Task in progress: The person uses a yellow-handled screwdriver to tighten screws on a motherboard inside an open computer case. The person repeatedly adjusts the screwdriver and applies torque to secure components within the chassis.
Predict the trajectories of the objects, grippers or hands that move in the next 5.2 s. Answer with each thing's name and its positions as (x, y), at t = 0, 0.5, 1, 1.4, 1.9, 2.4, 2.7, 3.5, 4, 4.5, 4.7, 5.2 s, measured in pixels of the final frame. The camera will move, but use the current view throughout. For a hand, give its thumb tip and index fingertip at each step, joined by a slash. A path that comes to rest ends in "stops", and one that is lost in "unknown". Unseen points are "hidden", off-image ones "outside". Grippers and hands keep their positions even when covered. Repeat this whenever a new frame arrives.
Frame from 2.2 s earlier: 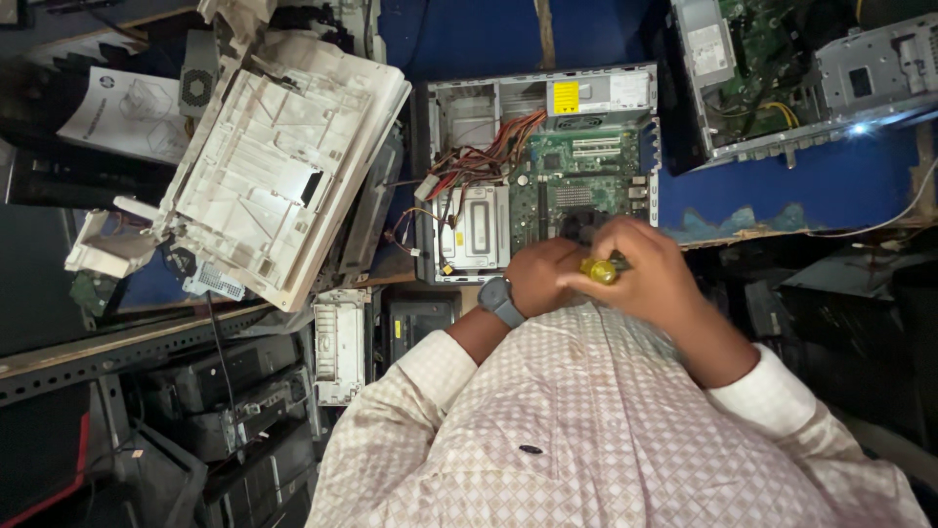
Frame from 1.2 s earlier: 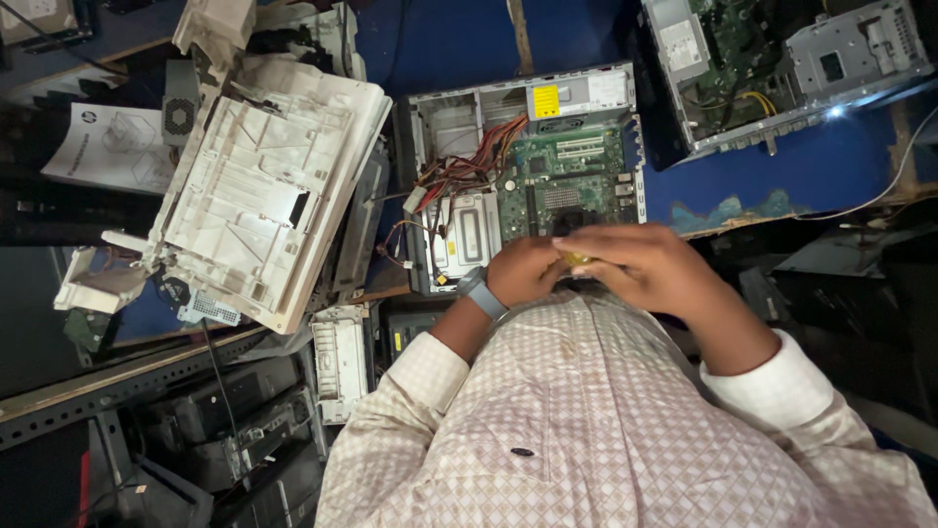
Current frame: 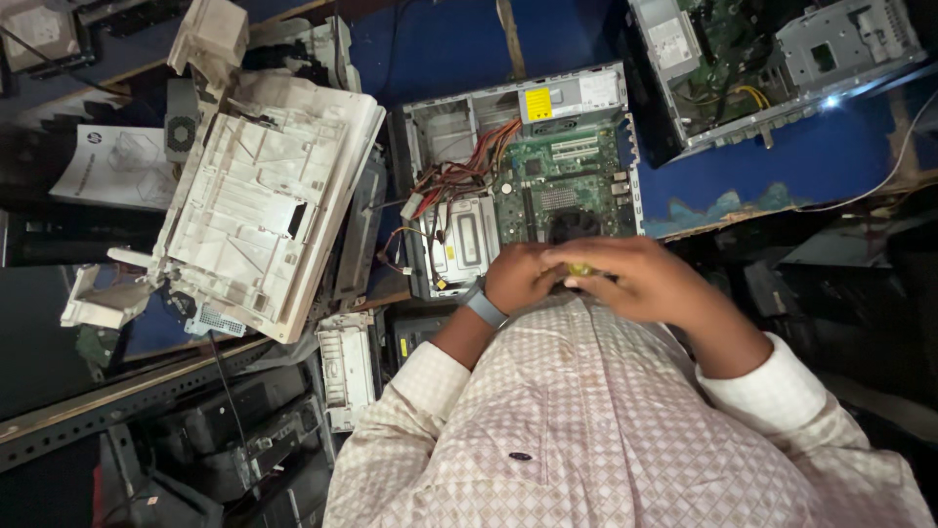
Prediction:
yellow-handled screwdriver: (579, 270) (573, 270) (578, 257) (568, 259) (574, 266) (638, 247) (636, 244) (626, 255) (615, 257) (599, 252) (607, 251) (617, 248)
left hand: (564, 269)/(569, 261) (567, 286)/(564, 269) (568, 267)/(574, 252) (558, 266)/(562, 258) (575, 273)/(574, 261) (629, 261)/(631, 246) (623, 256)/(626, 243) (609, 266)/(618, 249) (605, 274)/(611, 257) (583, 265)/(588, 256) (595, 270)/(594, 251) (595, 264)/(607, 249)
right hand: (566, 287)/(544, 256) (558, 293)/(550, 259) (549, 258)/(595, 245) (561, 276)/(564, 241) (567, 284)/(563, 252) (629, 269)/(638, 231) (631, 264)/(638, 231) (595, 263)/(638, 247) (599, 276)/(616, 247) (608, 276)/(592, 242) (578, 263)/(615, 243) (602, 269)/(609, 230)

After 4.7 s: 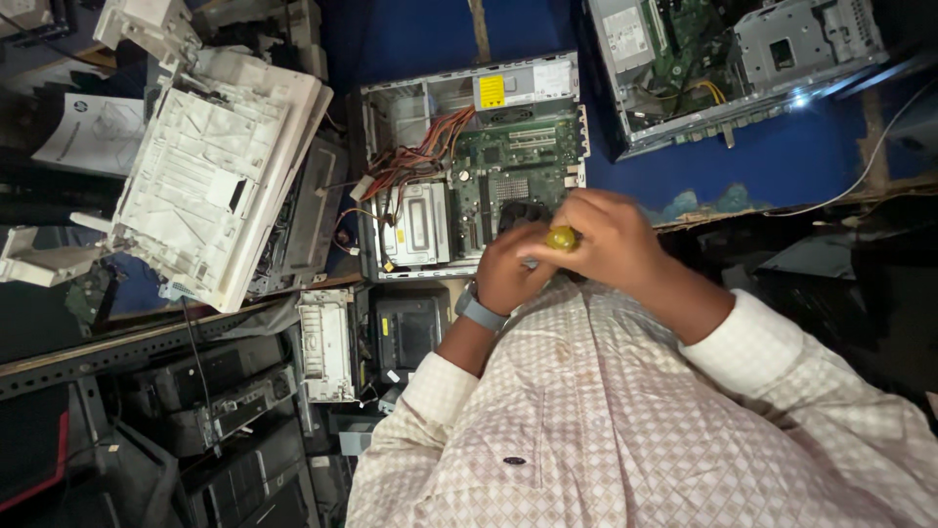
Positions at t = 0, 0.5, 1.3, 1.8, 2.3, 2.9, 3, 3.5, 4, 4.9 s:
yellow-handled screwdriver: (561, 238) (571, 235) (576, 239) (568, 235) (567, 253) (569, 261) (564, 265) (569, 252) (580, 247) (572, 250)
left hand: (553, 257)/(553, 238) (555, 252)/(567, 236) (566, 252)/(574, 231) (559, 244)/(571, 235) (553, 247)/(565, 238) (558, 260)/(564, 248) stops
right hand: (525, 248)/(563, 229) (549, 255)/(557, 215) (551, 250)/(583, 233) (556, 255)/(572, 227) (562, 280)/(544, 240) (552, 283)/(551, 252) (567, 279)/(547, 253) (549, 278)/(562, 244) (543, 248)/(583, 234) (570, 276)/(555, 243)

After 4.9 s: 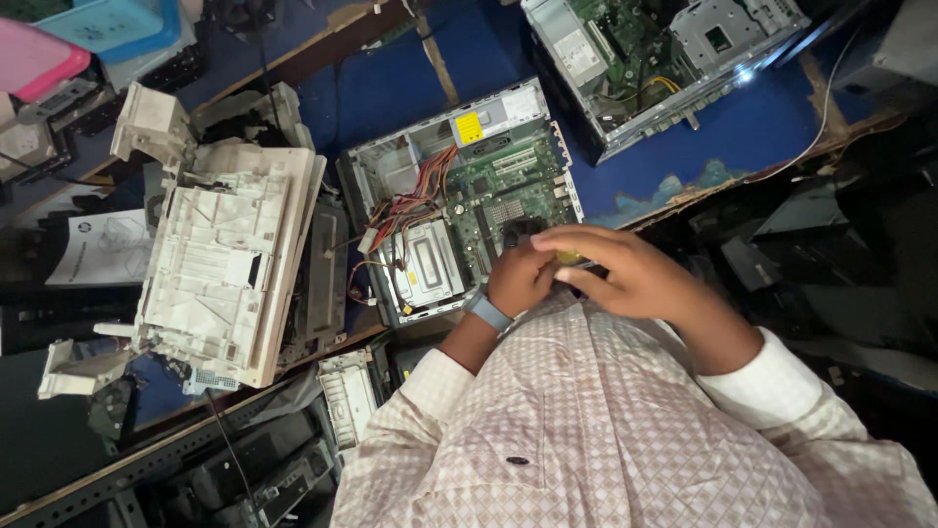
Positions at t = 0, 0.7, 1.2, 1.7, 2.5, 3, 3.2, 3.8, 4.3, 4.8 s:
yellow-handled screwdriver: (566, 257) (561, 251) (563, 257) (570, 212) (563, 195) (553, 201) (541, 201) (519, 188) (502, 190) (507, 189)
left hand: (557, 264)/(563, 255) (554, 260)/(557, 250) (564, 265)/(560, 246) (564, 225)/(558, 206) (568, 210)/(563, 198) (551, 213)/(552, 207) (544, 213)/(547, 207) (520, 207)/(520, 199) (510, 207)/(511, 198) (511, 211)/(514, 198)
right hand: (566, 280)/(546, 251) (555, 270)/(541, 236) (557, 276)/(553, 246) (565, 227)/(557, 194) (571, 210)/(554, 182) (576, 210)/(545, 182) (558, 204)/(533, 182) (518, 208)/(498, 173) (497, 208)/(477, 174) (496, 206)/(480, 170)

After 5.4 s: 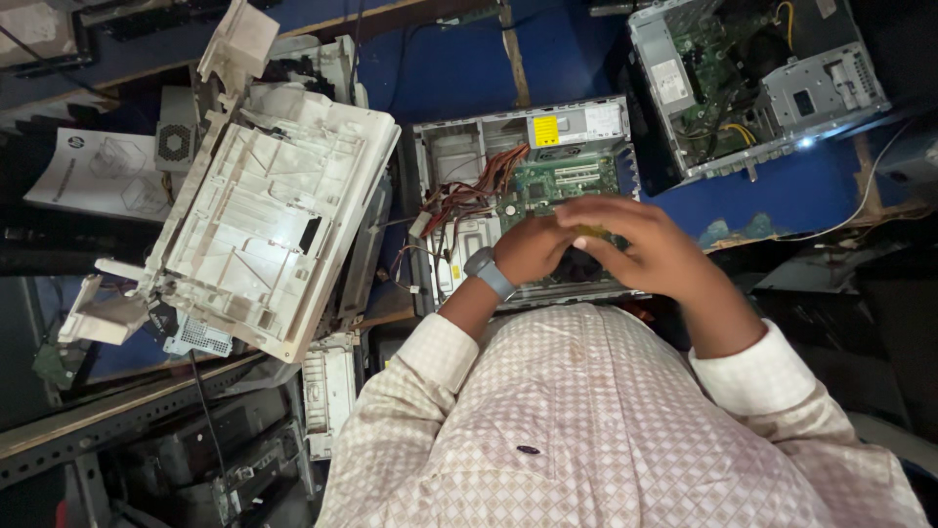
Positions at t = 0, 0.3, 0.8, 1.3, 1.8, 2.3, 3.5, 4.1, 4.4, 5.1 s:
yellow-handled screwdriver: (586, 230) (597, 217) (582, 221) (594, 223) (586, 222) (574, 234) (585, 217) (584, 204) (583, 208) (590, 210)
left hand: (570, 242)/(581, 236) (575, 239)/(584, 225) (568, 233)/(581, 215) (569, 236)/(578, 222) (575, 239)/(574, 230) (562, 246)/(560, 230) (570, 239)/(568, 228) (571, 233)/(571, 218) (567, 224)/(569, 213) (584, 231)/(580, 210)
right hand: (580, 243)/(563, 217) (582, 233)/(584, 198) (585, 240)/(575, 207) (570, 239)/(582, 202) (576, 236)/(577, 199) (563, 254)/(549, 220) (552, 225)/(587, 204) (556, 221)/(597, 204) (556, 222)/(599, 206) (555, 212)/(609, 214)

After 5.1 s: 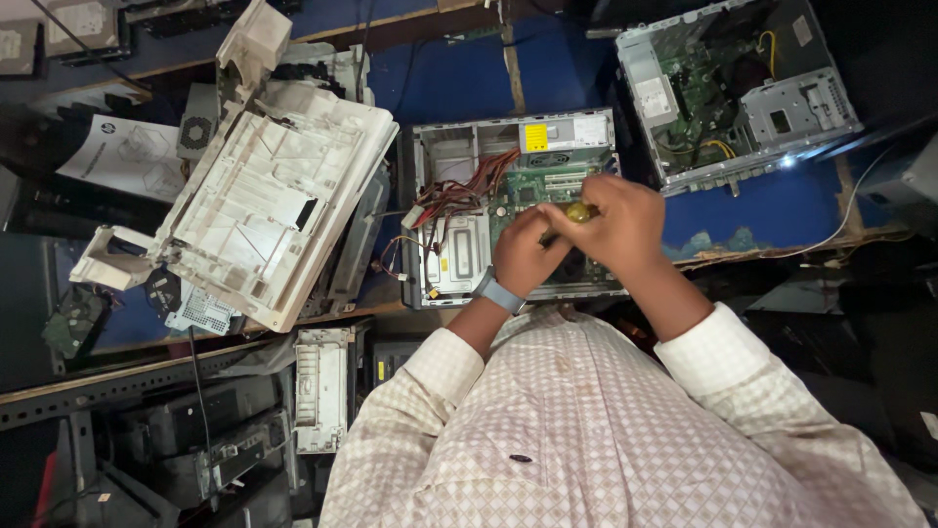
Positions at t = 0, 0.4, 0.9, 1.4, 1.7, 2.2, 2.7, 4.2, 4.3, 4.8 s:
yellow-handled screwdriver: (577, 213) (562, 222) (567, 217) (570, 223) (559, 226) (542, 232) hidden (573, 211) stops
left hand: (571, 234)/(568, 214) (566, 232)/(568, 221) (579, 240)/(580, 212) (581, 238)/(587, 214) (579, 231)/(579, 221) (579, 236)/(576, 227) (585, 229)/(577, 219) stops
right hand: (543, 211)/(595, 215) (564, 237)/(547, 210) (549, 228)/(561, 203) (536, 243)/(540, 236) (524, 214)/(568, 230) (506, 224)/(542, 237) (552, 180)/(552, 216) (569, 228)/(557, 195) (567, 219)/(564, 186) (552, 217)/(578, 192)

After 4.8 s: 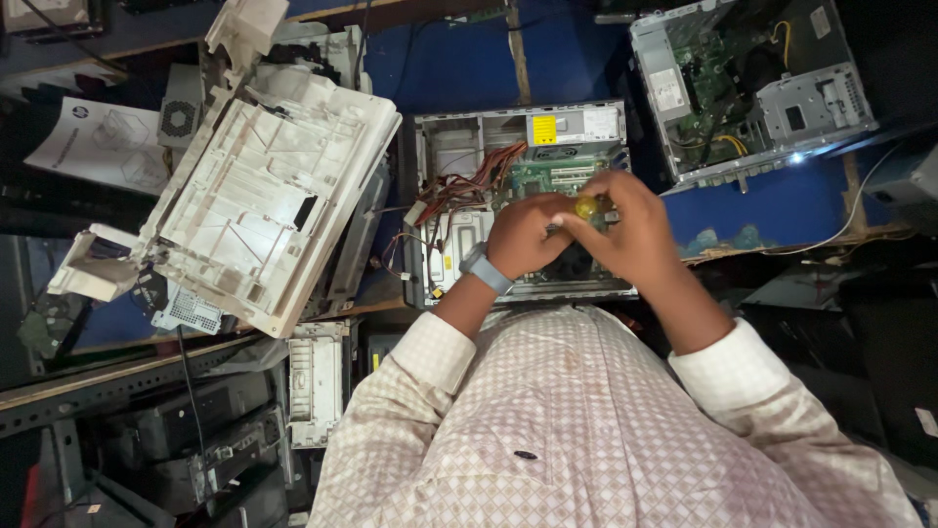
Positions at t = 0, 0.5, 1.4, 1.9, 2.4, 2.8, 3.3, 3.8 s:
left hand: (573, 231)/(580, 213) (580, 228)/(579, 204) (577, 242)/(568, 231) (580, 233)/(569, 224) (569, 239)/(566, 226) stops
right hand: (559, 220)/(586, 194) (563, 205)/(593, 187) (556, 250)/(590, 236) (552, 215)/(595, 228) (544, 194)/(584, 227) (537, 191)/(574, 224) (540, 213)/(569, 237) (560, 239)/(559, 208)

